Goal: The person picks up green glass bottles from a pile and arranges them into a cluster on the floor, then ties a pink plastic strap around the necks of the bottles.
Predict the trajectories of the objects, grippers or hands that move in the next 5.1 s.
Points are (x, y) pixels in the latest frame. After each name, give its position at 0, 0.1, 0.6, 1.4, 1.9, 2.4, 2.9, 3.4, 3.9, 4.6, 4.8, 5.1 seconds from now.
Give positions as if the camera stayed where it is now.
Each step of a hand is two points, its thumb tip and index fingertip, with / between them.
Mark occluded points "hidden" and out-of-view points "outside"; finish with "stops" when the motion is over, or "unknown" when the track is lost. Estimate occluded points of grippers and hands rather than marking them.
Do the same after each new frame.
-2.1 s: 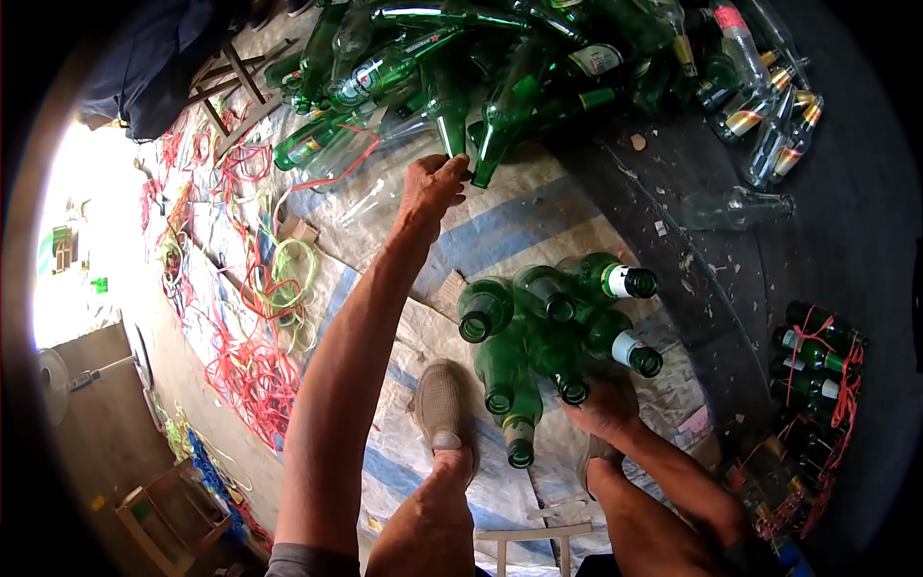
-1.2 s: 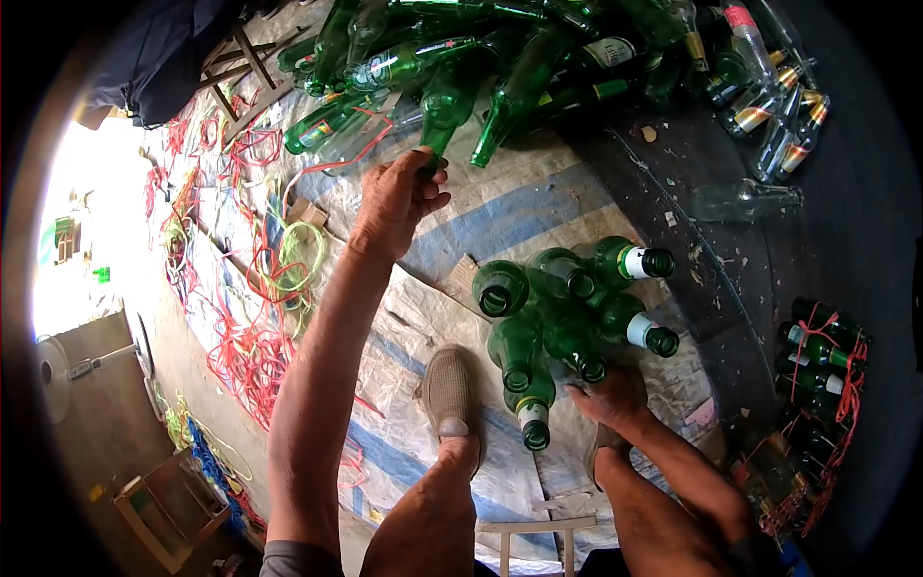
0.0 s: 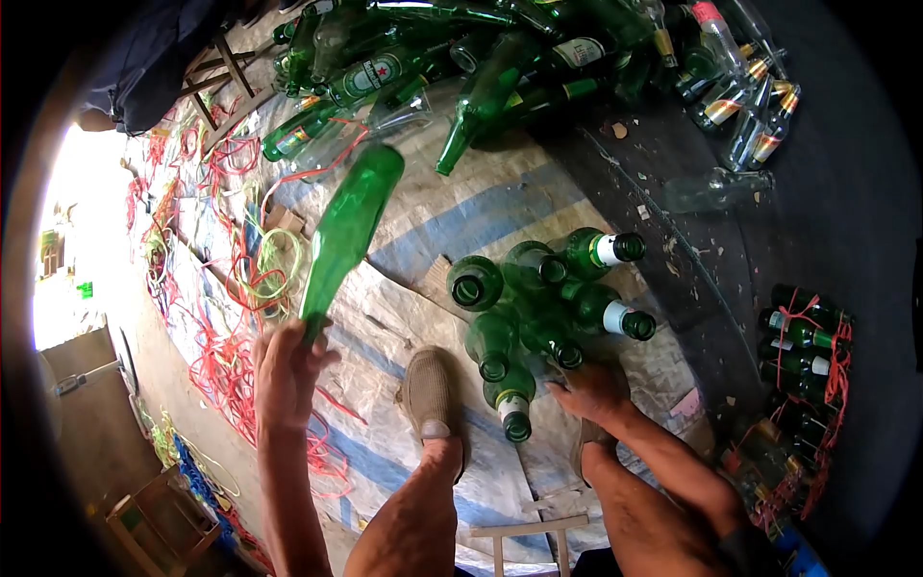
green glass bottle: (346, 231) (346, 272) (402, 414) (498, 472) (554, 440) (578, 389) (565, 384) stops
left hand: (291, 315)/(320, 322) (292, 355)/(318, 364) (330, 475)/(336, 472) (472, 513)/(470, 476) (542, 510)/(523, 483) (493, 439)/(478, 435) (488, 407)/(479, 398) (483, 391)/(479, 387) (480, 390)/(478, 385) (458, 366)/(459, 363) (424, 281)/(423, 282) (445, 172)/(435, 174)
right hand: (552, 385)/(557, 362) (551, 387)/(557, 362) (545, 407)/(547, 389) (522, 462)/(512, 426) (554, 440)/(557, 405) (561, 391)/(573, 353) (551, 387)/(561, 344) (545, 376)/(551, 347) (550, 382)/(558, 337) (553, 376)/(563, 337) (552, 380)/(562, 333) (558, 381)/(571, 335)

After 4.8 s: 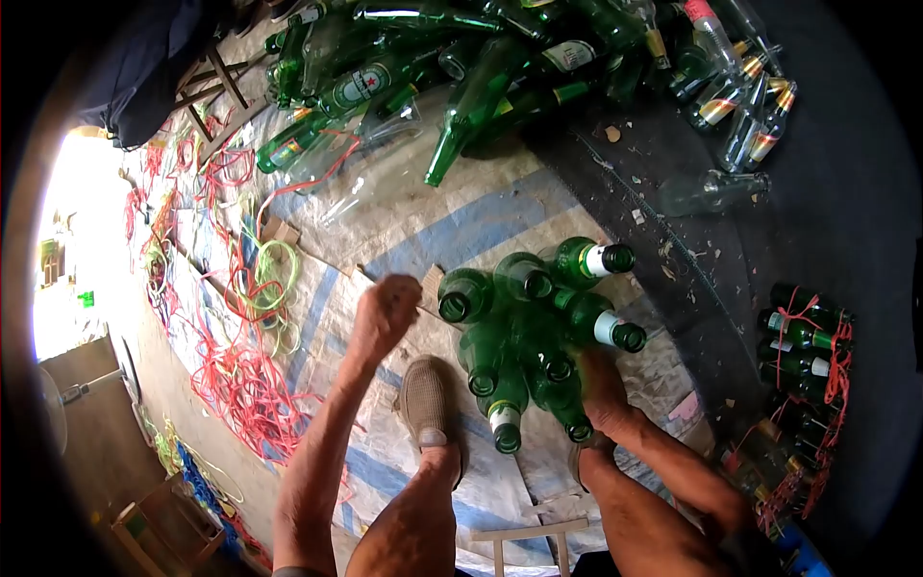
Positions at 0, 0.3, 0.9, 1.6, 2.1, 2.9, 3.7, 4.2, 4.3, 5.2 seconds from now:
green glass bottle: (470, 108) (470, 108) (470, 108) (435, 142) (379, 264) (425, 456) (536, 468) (622, 440) (621, 412) (614, 377)
left hand: (416, 293)/(417, 293) (435, 183)/(426, 184) (429, 161)/(438, 181) (377, 202)/(398, 223) (310, 350)/(327, 371) (383, 505)/(373, 489) (525, 521)/(530, 498) (491, 496)/(484, 480) (488, 492)/(483, 478) (484, 471)/(479, 468)
right hand: (545, 389)/(555, 342) (553, 389)/(565, 342) (557, 386)/(567, 351) (566, 385)/(564, 353) (558, 392)/(563, 359) (524, 479)/(521, 454) (532, 499)/(525, 470) (607, 452)/(624, 422) (618, 434)/(633, 407) (600, 393)/(616, 359)

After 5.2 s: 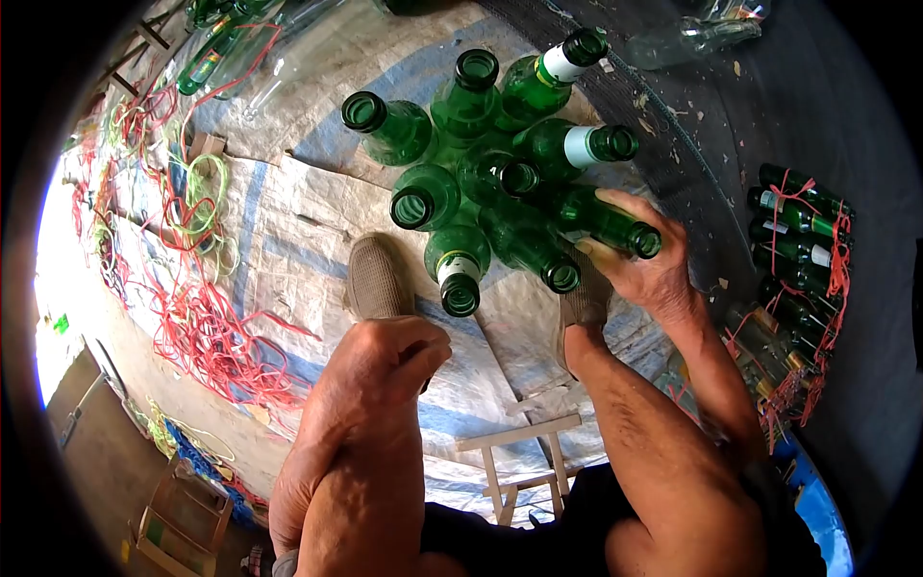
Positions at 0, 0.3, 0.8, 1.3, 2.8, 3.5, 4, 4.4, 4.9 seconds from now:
green glass bottle: outside outside outside outside outside outside (913, 271) (719, 195) (699, 233)
left hand: (442, 356)/(437, 354) (433, 347)/(432, 347) (371, 295)/(369, 296) (284, 24)/outside outside unknown
right hand: (583, 241)/(599, 191) (580, 244)/(601, 186) (586, 251)/(610, 178) (613, 269)/(632, 192) (624, 269)/(634, 221) (790, 192)/(820, 119) (894, 324)/(887, 238) (734, 193)/(741, 186) (707, 233)/(725, 225)

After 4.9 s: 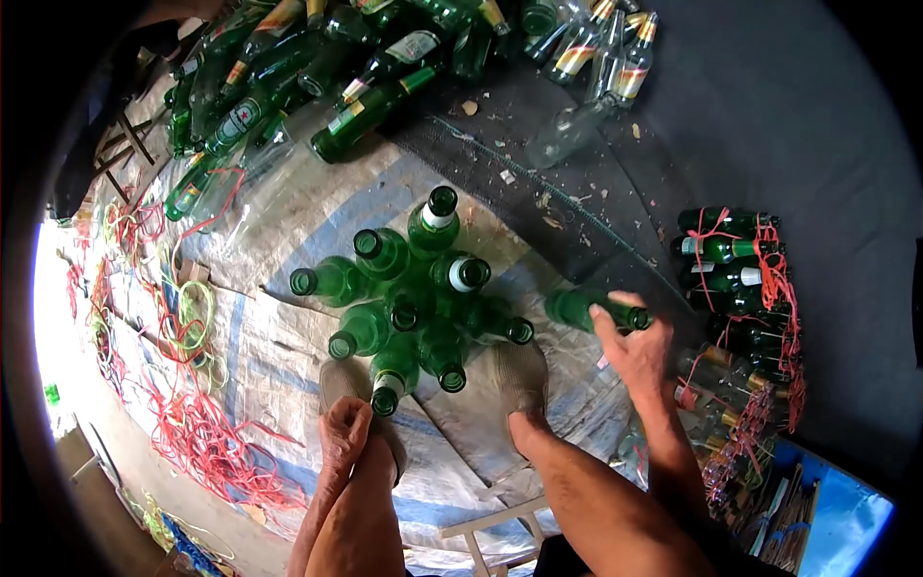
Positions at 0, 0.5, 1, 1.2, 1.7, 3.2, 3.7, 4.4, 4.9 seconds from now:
pink plastic strap: hidden hidden hidden hidden (252, 497) outside outside hidden hidden
left hand: (366, 407)/(364, 412) (361, 412)/(361, 415) (362, 502)/(356, 497) (361, 514)/(354, 508) (276, 505)/(261, 494) outside outside unknown
right hand: (596, 309)/(613, 297) (597, 328)/(617, 312) (604, 379)/(612, 355) (617, 416)/(624, 391) outside outside outside unknown

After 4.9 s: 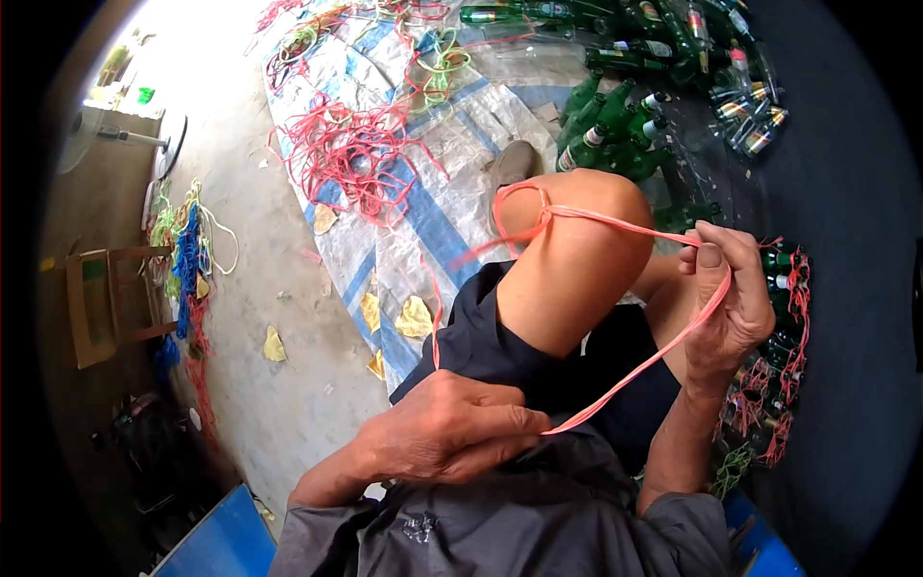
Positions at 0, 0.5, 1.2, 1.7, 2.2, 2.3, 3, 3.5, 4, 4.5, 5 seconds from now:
pink plastic strap: (699, 242) (710, 288) (651, 347) (641, 338) (636, 348) (639, 345) (642, 348) (650, 355) (657, 355) (652, 352) (657, 347)
left hand: (525, 441)/(541, 428) (545, 440)/(571, 406) (635, 288)/(654, 295) (628, 307)/(650, 295) (619, 306)/(636, 288) (620, 310)/(636, 290) (624, 321)/(632, 295) (605, 331)/(629, 312) (623, 358)/(636, 364) (606, 342)/(625, 350) (607, 331)/(627, 336)
right hand: (697, 244)/(697, 225) (761, 342)/(746, 309) (668, 415)/(674, 406) (674, 413)/(684, 403) (683, 422)/(689, 416) (686, 422)/(691, 417) (673, 435)/(675, 429) (687, 431)/(677, 413) (659, 367)/(674, 347) (663, 348)/(661, 351) (686, 344)/(681, 335)

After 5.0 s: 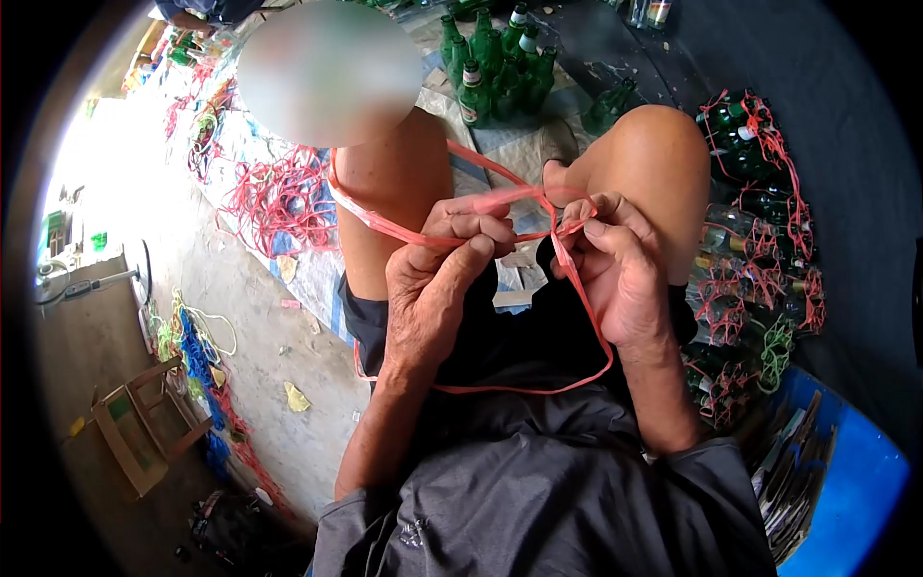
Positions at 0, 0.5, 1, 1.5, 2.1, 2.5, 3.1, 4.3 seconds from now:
pink plastic strap: (554, 235) (544, 243) (542, 276) (541, 264) (480, 234) (308, 286) (334, 348) (335, 341)
left hand: (480, 242)/(507, 238) (474, 232)/(502, 222) (478, 234)/(505, 225) (482, 235)/(509, 226) (417, 177)/(453, 157) (140, 289)/(149, 270) (352, 351)/(374, 334) (346, 359)/(371, 368)
right hand: (593, 218)/(582, 210) (576, 224)/(558, 229) (564, 235)/(548, 257) (551, 246)/(548, 240) (488, 246)/(488, 216) (586, 257)/(590, 254) (364, 336)/(373, 327) (355, 346)/(360, 337)

